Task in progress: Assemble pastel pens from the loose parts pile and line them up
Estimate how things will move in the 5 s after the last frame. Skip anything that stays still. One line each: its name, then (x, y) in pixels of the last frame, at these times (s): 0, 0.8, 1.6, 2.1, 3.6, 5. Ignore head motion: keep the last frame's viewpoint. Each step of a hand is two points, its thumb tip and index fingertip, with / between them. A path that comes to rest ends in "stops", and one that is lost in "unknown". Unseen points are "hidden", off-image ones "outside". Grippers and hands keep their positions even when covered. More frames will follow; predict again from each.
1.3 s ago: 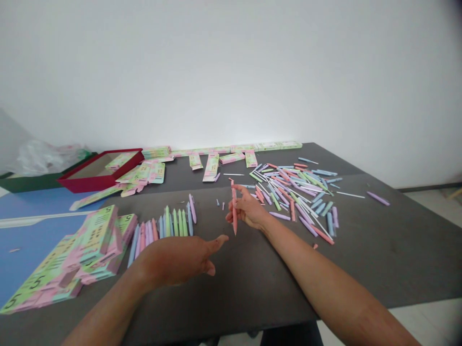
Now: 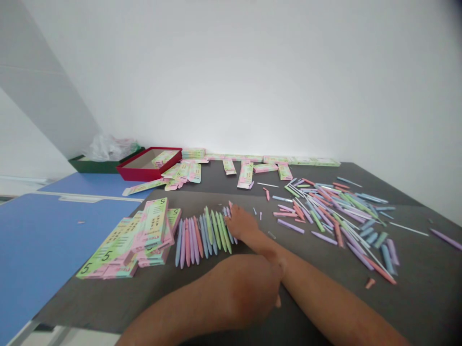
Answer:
coral pink pen: (231, 207) (229, 212) (249, 212) stops
right hand: (228, 217)/(232, 208) (225, 230)/(225, 222) (278, 225)/(275, 219) (329, 202)/(325, 204) (290, 238)/(286, 231) (327, 224)/(324, 226)

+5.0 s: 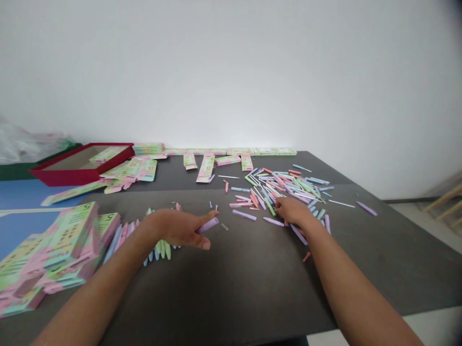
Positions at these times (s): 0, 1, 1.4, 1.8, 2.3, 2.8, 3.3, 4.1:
thin lilac pen plunger: hidden hidden hidden hidden hidden (279, 186) (278, 187) (235, 232)
right hand: (279, 210)/(277, 212) (279, 213)/(281, 215) (279, 212)/(280, 214) (281, 205)/(282, 211) (278, 196)/(279, 197) (281, 192)/(278, 188) (275, 190)/(277, 193) (239, 236)/(241, 232)

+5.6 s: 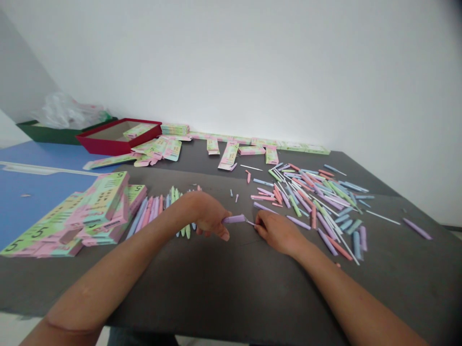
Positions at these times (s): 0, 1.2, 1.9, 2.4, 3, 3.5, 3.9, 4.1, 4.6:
purple pen barrel: (234, 219) (235, 223) (238, 228) (237, 232) (237, 234) (237, 236) (231, 223) (231, 221) (231, 218)
left hand: (226, 240)/(225, 231) (226, 244)/(230, 224) (226, 250)/(232, 229) (226, 253)/(235, 227) (225, 254)/(233, 229) (224, 255)/(233, 231) (221, 243)/(230, 222) (221, 240)/(228, 223) (220, 238)/(223, 232)
right hand: (256, 227)/(259, 227) (259, 229)/(257, 227) (256, 228)/(242, 209) (254, 229)/(239, 210) (253, 229)/(239, 213) (253, 225)/(242, 214) (257, 226)/(248, 214) (255, 228)/(246, 216) (257, 228)/(242, 215)

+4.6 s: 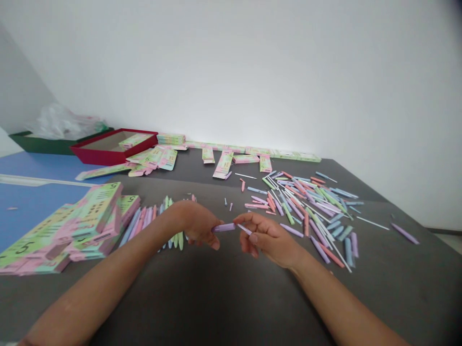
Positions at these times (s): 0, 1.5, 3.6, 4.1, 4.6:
purple pen barrel: (224, 228) (228, 234) (233, 228) (234, 229) (241, 225)
left hand: (214, 248)/(217, 242) (217, 257)/(219, 251) (232, 256)/(229, 243) (234, 261)/(223, 247) (238, 259)/(229, 242)
right hand: (249, 237)/(235, 224) (240, 235)/(241, 234) (241, 222)/(237, 222) (236, 226)/(238, 223) (246, 213)/(249, 212)

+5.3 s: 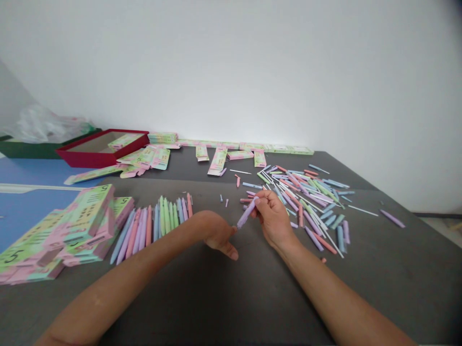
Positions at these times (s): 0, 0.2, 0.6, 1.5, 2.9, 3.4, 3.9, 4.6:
right hand: (256, 198)/(257, 198) (260, 197)/(260, 193) (264, 197)/(263, 193) (256, 207)/(258, 196) (252, 217)/(245, 214) (251, 218)/(243, 216) stops

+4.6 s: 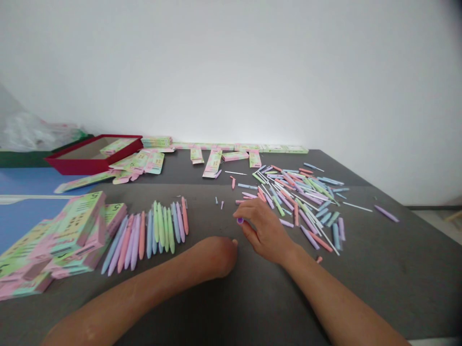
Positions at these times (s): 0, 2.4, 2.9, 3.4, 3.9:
purple pen barrel: (240, 220) (224, 226) (218, 228) stops
left hand: (231, 263)/(233, 248) (225, 246)/(220, 239) (220, 249)/(226, 215) (217, 256)/(225, 220) (216, 259)/(227, 221)
right hand: (243, 222)/(234, 220) (223, 234)/(223, 226) (273, 184)/(272, 187) (259, 191)/(263, 189) (270, 170)/(268, 167)

